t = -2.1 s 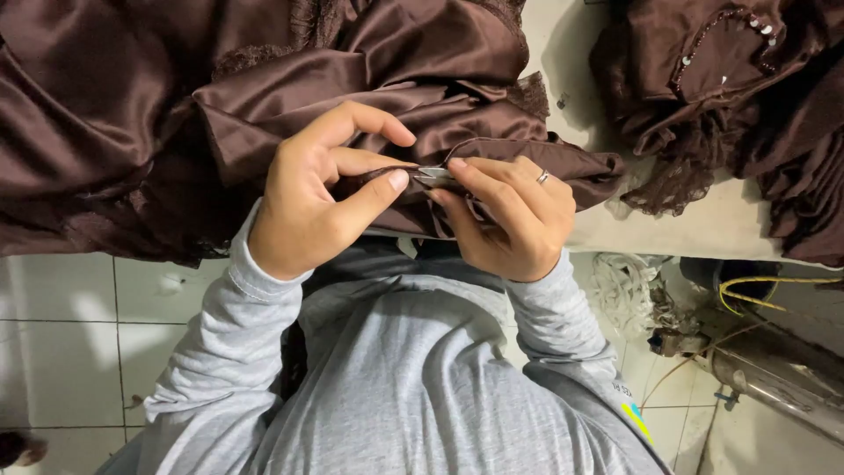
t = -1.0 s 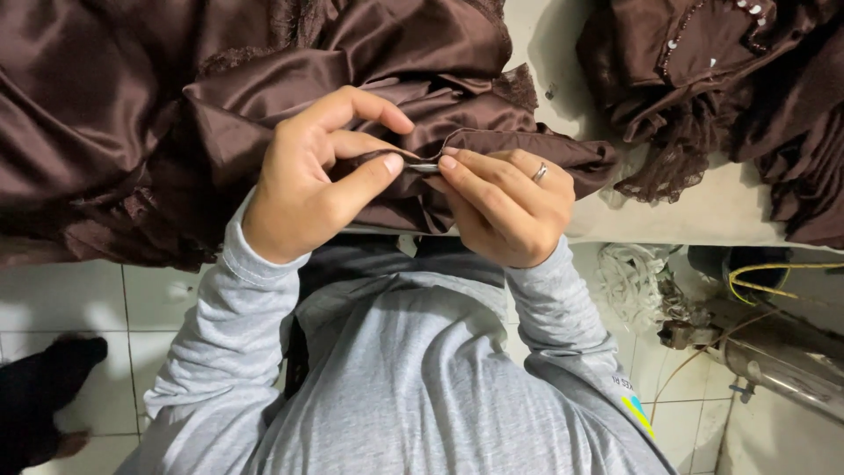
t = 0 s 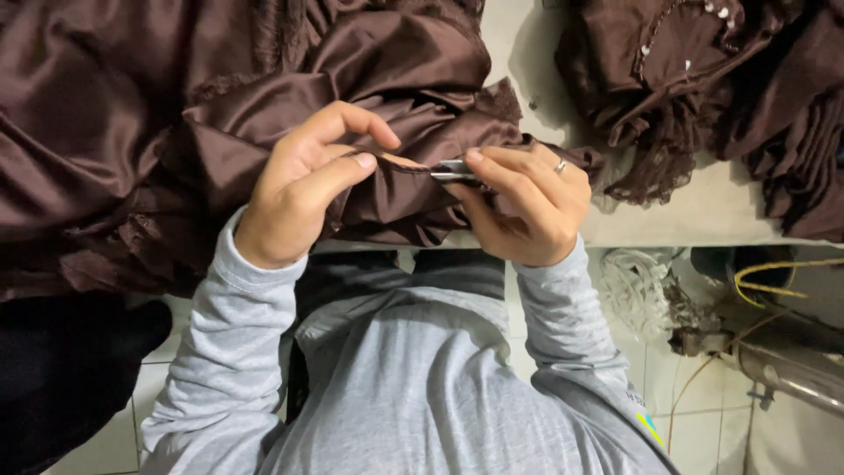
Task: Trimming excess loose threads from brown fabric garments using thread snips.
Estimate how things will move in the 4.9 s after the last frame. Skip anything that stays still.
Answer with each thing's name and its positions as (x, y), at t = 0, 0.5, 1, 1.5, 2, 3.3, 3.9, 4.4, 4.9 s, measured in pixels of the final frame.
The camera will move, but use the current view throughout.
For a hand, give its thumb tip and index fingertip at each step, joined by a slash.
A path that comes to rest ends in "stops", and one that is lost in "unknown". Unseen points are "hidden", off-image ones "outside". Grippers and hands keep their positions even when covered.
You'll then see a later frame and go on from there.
metal thread snips: (456, 172) (439, 167) (514, 171) (574, 155) (636, 168) (587, 200) (543, 175) (542, 184) (551, 223)
brown satin dress with sash: (251, 125) (216, 93) (191, 76) (218, 73) (211, 82) (170, 70) (64, 111) (96, 5) (103, 16)
left hand: (371, 161)/(388, 144) (382, 149)/(404, 135) (382, 144)/(404, 127) (62, 83)/(43, 62) (90, 66)/(83, 56) (541, 201)/(526, 201) (252, 14)/(252, 5) (200, 82)/(198, 79) (211, 121)/(190, 123)
right hand: (451, 177)/(471, 159) (441, 172)/(455, 159) (439, 192)/(472, 98) (562, 168)/(557, 149) (604, 174)/(607, 168) (545, 211)/(547, 181) (514, 163)/(515, 150) (512, 185)/(534, 197) (512, 240)/(538, 230)

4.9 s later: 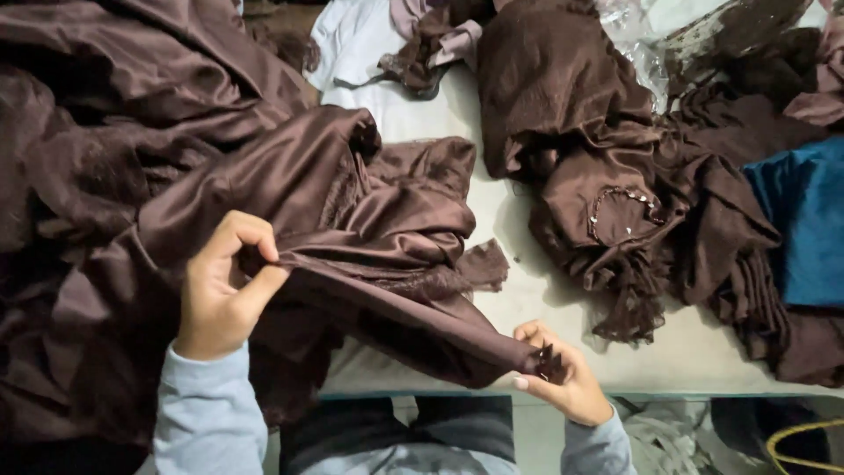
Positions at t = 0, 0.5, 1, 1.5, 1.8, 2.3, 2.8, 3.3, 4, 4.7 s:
metal thread snips: (547, 362) (581, 347) (591, 358) (573, 372) (568, 378) (527, 368) (480, 356) (426, 343) (461, 307) (450, 330)
brown satin dress with sash: (231, 198) (240, 220) (238, 245) (251, 259) (256, 261) (262, 257) (280, 255) (244, 253) (254, 247) (253, 250)
left hand: (281, 263)/(269, 262) (287, 310)/(284, 317) (274, 299)/(278, 308) (377, 333)/(361, 330) (463, 315)/(455, 292) (422, 301)/(430, 302) (317, 319)/(332, 315) (408, 239)/(418, 243) (424, 299)/(428, 290) (450, 294)/(456, 296)
right hand: (514, 379)/(537, 370) (576, 351)/(568, 331) (545, 362)/(569, 354) (538, 373)/(548, 367) (535, 376)/(544, 370) (552, 351)/(535, 351) (552, 355)/(527, 316) (397, 350)/(389, 324) (438, 322)/(429, 303) (452, 341)/(443, 335)

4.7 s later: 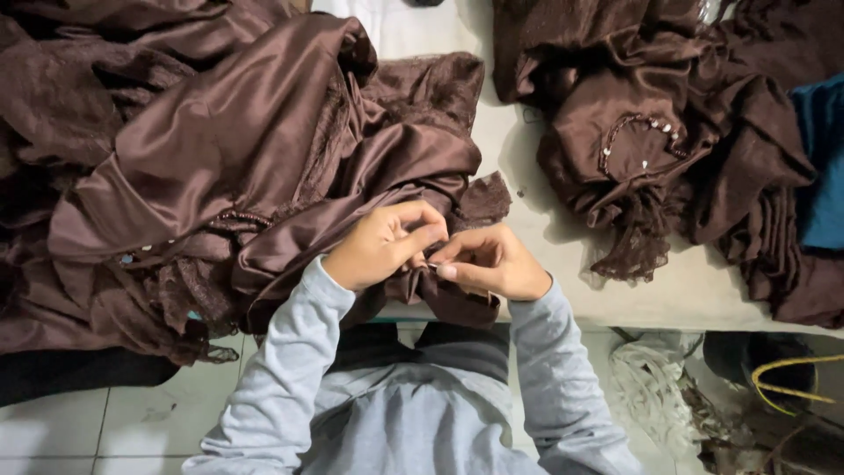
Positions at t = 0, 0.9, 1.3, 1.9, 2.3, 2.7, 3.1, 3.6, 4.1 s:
metal thread snips: (443, 263) (516, 232) (413, 302) (396, 303) (453, 290) (494, 258) (481, 228) (490, 215) (536, 261)
brown satin dress with sash: (237, 178) (236, 173) (240, 186) (243, 198) (237, 192) (215, 178) (218, 125) (231, 109) (234, 153)
left hand: (444, 227)/(450, 229) (66, 94)/(90, 109) unknown
right hand: (444, 274)/(436, 268) (503, 227)/(508, 229) (385, 322)/(400, 281) (376, 313)/(381, 286) (420, 288)/(418, 279) (480, 263)/(472, 236) (461, 235)/(473, 195) (458, 213)/(465, 187) (470, 276)/(497, 205)

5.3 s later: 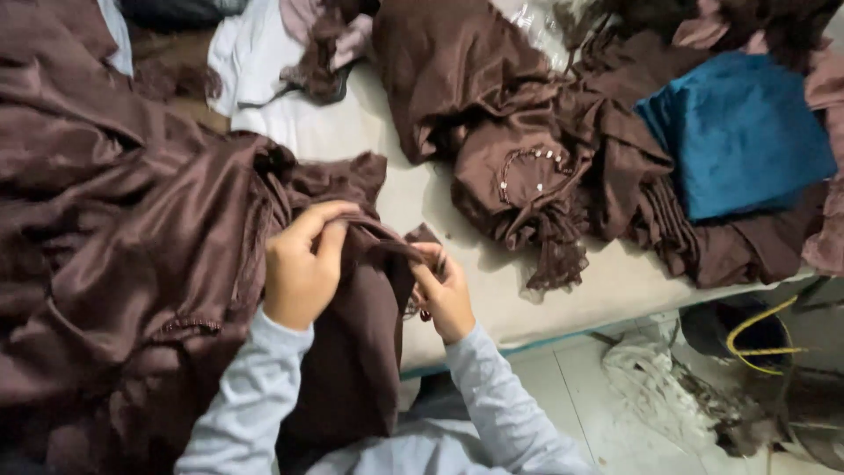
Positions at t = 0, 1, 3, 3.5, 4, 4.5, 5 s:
metal thread snips: (425, 301) (419, 307) (546, 296) (539, 243) (522, 228) (507, 214) (529, 223)
brown satin dress with sash: (171, 264) (196, 291) hidden hidden (234, 206) (203, 233) (221, 265)
left hand: (338, 217)/(357, 210) (161, 247)/(173, 234) unknown
right hand: (414, 267)/(411, 252) (393, 316)/(398, 308) (551, 256)/(527, 255) (530, 229)/(516, 227) (497, 205)/(516, 187) (506, 206)/(520, 188) (521, 207)/(525, 202)

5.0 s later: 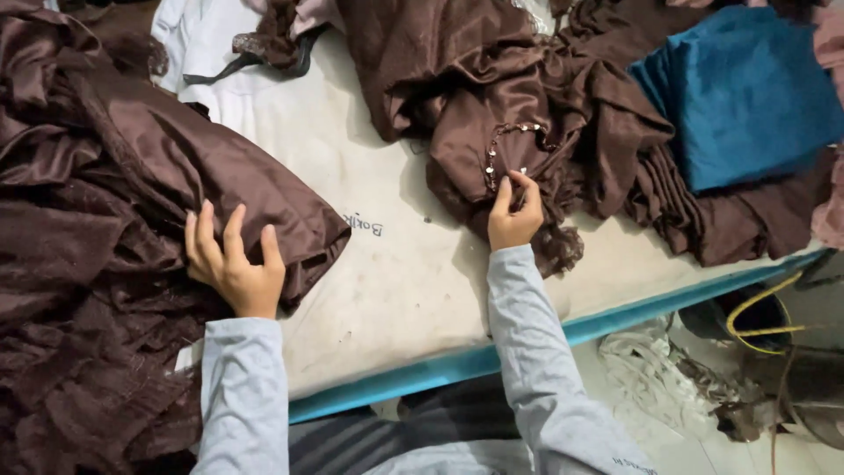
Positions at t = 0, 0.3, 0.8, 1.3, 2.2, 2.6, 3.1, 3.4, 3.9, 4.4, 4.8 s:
metal thread snips: (516, 198) (452, 226) (460, 204) hidden hidden (422, 178) (423, 177) (413, 177) (410, 177) (395, 204) (390, 204)
brown satin dress with sash: (132, 251) (154, 240) stops
brown satin dress with beaded neckline: (494, 92) (490, 95) (478, 114) (474, 116) (492, 148) (488, 133) stops
left hand: (272, 226)/(246, 210) (406, 245)/(404, 205) (301, 200)/(311, 196) (294, 185)/(299, 176) (342, 222)/(319, 201) (354, 189)/(359, 194) (371, 187)/(381, 205) (332, 182)/(340, 190) (352, 199)/(317, 172) (347, 194)/(319, 174) (351, 195)/(327, 177)
right hand: (506, 180)/(510, 174) (442, 203)/(437, 195) (451, 201)/(449, 173) (491, 191)/(481, 174) (393, 180)/(394, 178) (402, 176)/(404, 178) (407, 177)/(409, 180) (395, 181)/(399, 188) (405, 170)/(392, 146) (379, 209)/(381, 192) (374, 207)/(379, 192)

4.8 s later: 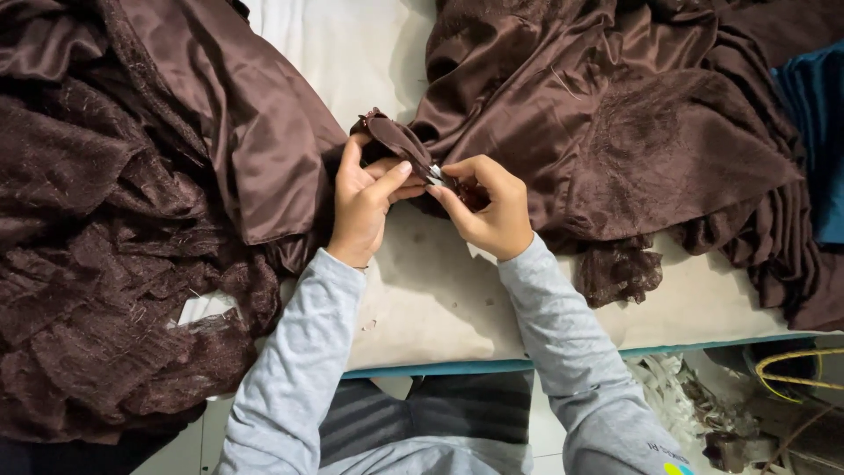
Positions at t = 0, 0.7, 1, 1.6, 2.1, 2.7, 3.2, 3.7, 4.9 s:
metal thread snips: (455, 186) (451, 191) (465, 184) (476, 172) (482, 177) (508, 158) (487, 162) hidden hidden
brown satin dress with beaded neckline: (580, 112) (580, 115) (582, 117) (579, 115) (584, 115) (576, 120) (565, 124) (567, 126) (554, 131)
left hand: (408, 163)/(382, 132) (404, 160)/(381, 137) (393, 168)/(358, 139) (423, 175)/(430, 179) (404, 168)/(406, 187) (395, 179)/(383, 173) (438, 220)/(440, 182) (416, 174)/(423, 172) (404, 174)/(408, 176)
right hand: (434, 186)/(445, 168) (428, 193)/(441, 168) (449, 178)/(446, 174) (450, 170)/(448, 163) (450, 184)/(462, 173) (490, 157)/(494, 163) (474, 167)/(463, 171) (481, 164)/(467, 126) (443, 192)/(451, 175)

